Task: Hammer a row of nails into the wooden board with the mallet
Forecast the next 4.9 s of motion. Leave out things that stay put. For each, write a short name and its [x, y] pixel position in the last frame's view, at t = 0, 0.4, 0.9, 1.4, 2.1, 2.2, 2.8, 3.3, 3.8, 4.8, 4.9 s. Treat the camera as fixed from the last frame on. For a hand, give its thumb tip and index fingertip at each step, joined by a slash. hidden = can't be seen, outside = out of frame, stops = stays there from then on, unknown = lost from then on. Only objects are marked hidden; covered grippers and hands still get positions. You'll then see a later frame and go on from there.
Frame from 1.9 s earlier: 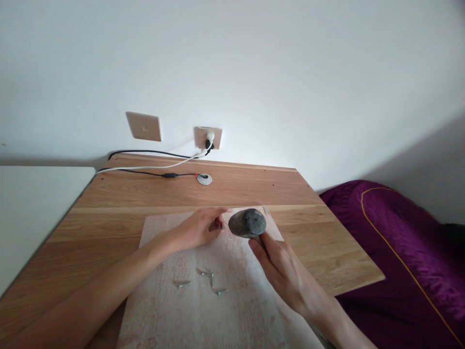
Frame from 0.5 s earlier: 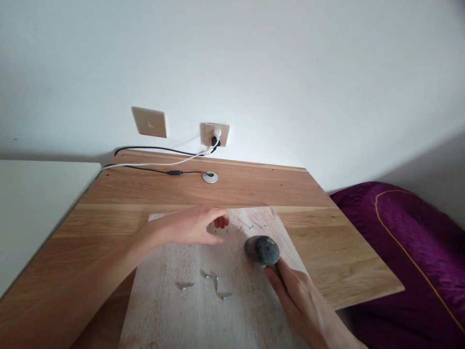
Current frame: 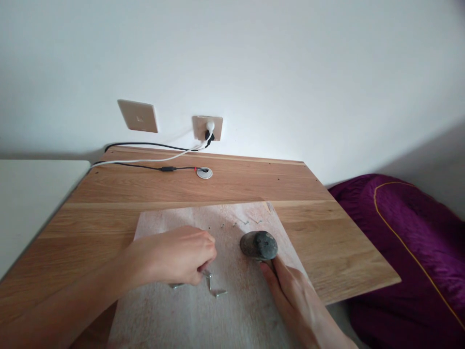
rubber mallet: [262, 250] [261, 250] [261, 250] [261, 250] [254, 248] [244, 239] [224, 231] [224, 232] [247, 245] stops
silver nail: [203, 271] [201, 227] [207, 223] [210, 224] [209, 228] [209, 228] hidden hidden [210, 229] stops
silver nail: [211, 282] [211, 282] [211, 282] [211, 282] [211, 282] [211, 282] [211, 282] [211, 282] [211, 282] [195, 234] [191, 227]
left hand: [191, 267]/[192, 275] [196, 229]/[200, 234] [209, 223]/[210, 231] [208, 225]/[212, 233] [208, 228]/[215, 217] [207, 227]/[216, 216] [203, 227]/[217, 215] [204, 227]/[217, 213] [210, 233]/[218, 220] [192, 234]/[198, 237] [188, 226]/[193, 228]
right hand: [261, 262]/[260, 275] [261, 262]/[259, 275] [262, 262]/[261, 273] [262, 262]/[258, 271] [252, 260]/[254, 276] [243, 255]/[248, 273] [225, 244]/[226, 255] [226, 245]/[229, 259] [247, 258]/[247, 268] [250, 258]/[249, 270] [250, 258]/[249, 271]

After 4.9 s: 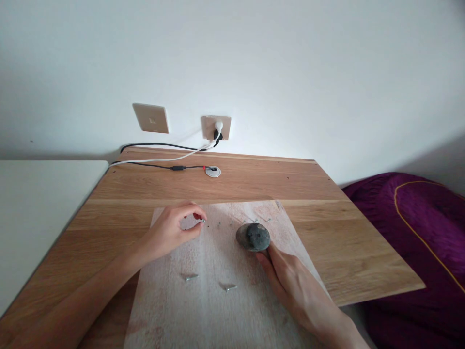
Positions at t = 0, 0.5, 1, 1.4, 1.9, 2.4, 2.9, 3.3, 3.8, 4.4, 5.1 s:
rubber mallet: [256, 241] [256, 241] [256, 242] [256, 243] [231, 229] [224, 226] [226, 224] [224, 227] [224, 224] [225, 229] [224, 230]
left hand: [199, 221]/[204, 223] [206, 223]/[208, 226] [206, 225]/[207, 228] [207, 226]/[208, 228] [204, 226]/[214, 210] [205, 227]/[214, 211] [204, 225]/[214, 211] [203, 225]/[214, 208] stops
right hand: [260, 254]/[259, 267] [260, 253]/[258, 264] [260, 255]/[259, 266] [259, 253]/[259, 265] [233, 244]/[234, 255] [227, 238]/[226, 246] [227, 237]/[226, 245] [228, 238]/[228, 248] [225, 237]/[227, 247] [227, 241]/[227, 251] [225, 242]/[225, 251]

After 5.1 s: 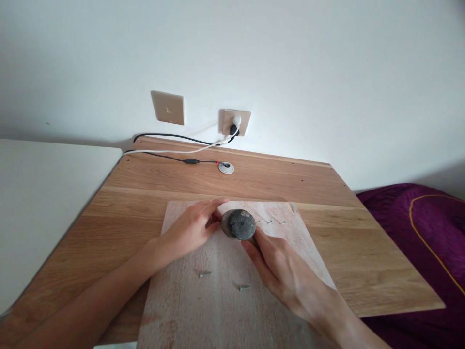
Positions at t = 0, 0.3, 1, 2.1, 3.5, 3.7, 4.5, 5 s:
rubber mallet: [241, 229] [239, 230] [269, 247] [267, 250] [268, 250] [261, 242] [227, 216] [228, 220]
silver nail: [243, 287] [243, 287] [243, 287] [206, 222] [212, 223] [210, 222] stops
left hand: [217, 221]/[230, 204] [215, 220]/[231, 206] [245, 285]/[244, 276] [200, 222]/[210, 225] [214, 220]/[215, 225] [210, 219]/[215, 218] [207, 220]/[219, 206] [206, 220]/[219, 206]
right hand: [243, 242]/[242, 250] [241, 242]/[240, 251] [282, 271]/[267, 262] [273, 264]/[270, 275] [273, 265]/[276, 283] [265, 259]/[269, 275] [232, 230]/[233, 240] [232, 235]/[233, 244]

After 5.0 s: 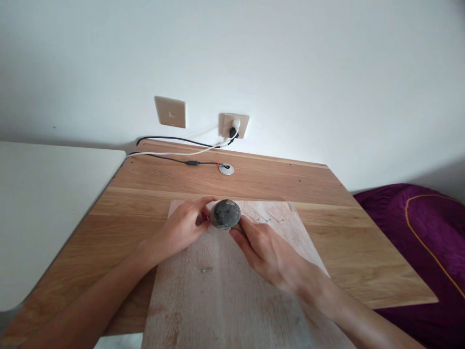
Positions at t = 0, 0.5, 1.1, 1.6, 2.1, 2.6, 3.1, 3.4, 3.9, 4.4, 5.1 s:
rubber mallet: [228, 217] [225, 221] [248, 212] [240, 221] [247, 241] [247, 241] [247, 240] [248, 240] [248, 241] [226, 223] [213, 222]
silver nail: [206, 269] [206, 269] [206, 269] [206, 269] [206, 269] [194, 221] [198, 219] [200, 219] [201, 222] [200, 222] [194, 224]
left hand: [207, 218]/[219, 204] [207, 219]/[218, 204] [212, 221]/[222, 201] [217, 219]/[229, 202] [201, 277]/[206, 278] [193, 221]/[195, 226] [199, 218]/[202, 221] [200, 218]/[202, 221] [200, 218]/[202, 224] [198, 220]/[206, 209] [196, 219]/[206, 199]
right hand: [232, 231]/[233, 240] [230, 234]/[231, 243] [250, 224]/[256, 239] [243, 233]/[241, 240] [252, 255]/[251, 264] [253, 253]/[253, 265] [254, 255]/[251, 261] [253, 254]/[249, 262] [254, 256]/[250, 262] [229, 238]/[232, 251] [215, 235]/[218, 245]

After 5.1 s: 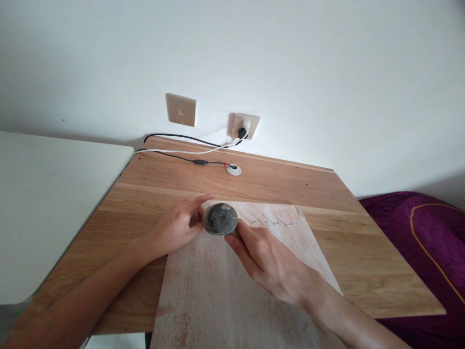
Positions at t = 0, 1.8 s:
rubber mallet: [223, 223] [323, 268]
right hand: [226, 236]/[228, 246] [315, 273]/[302, 274]

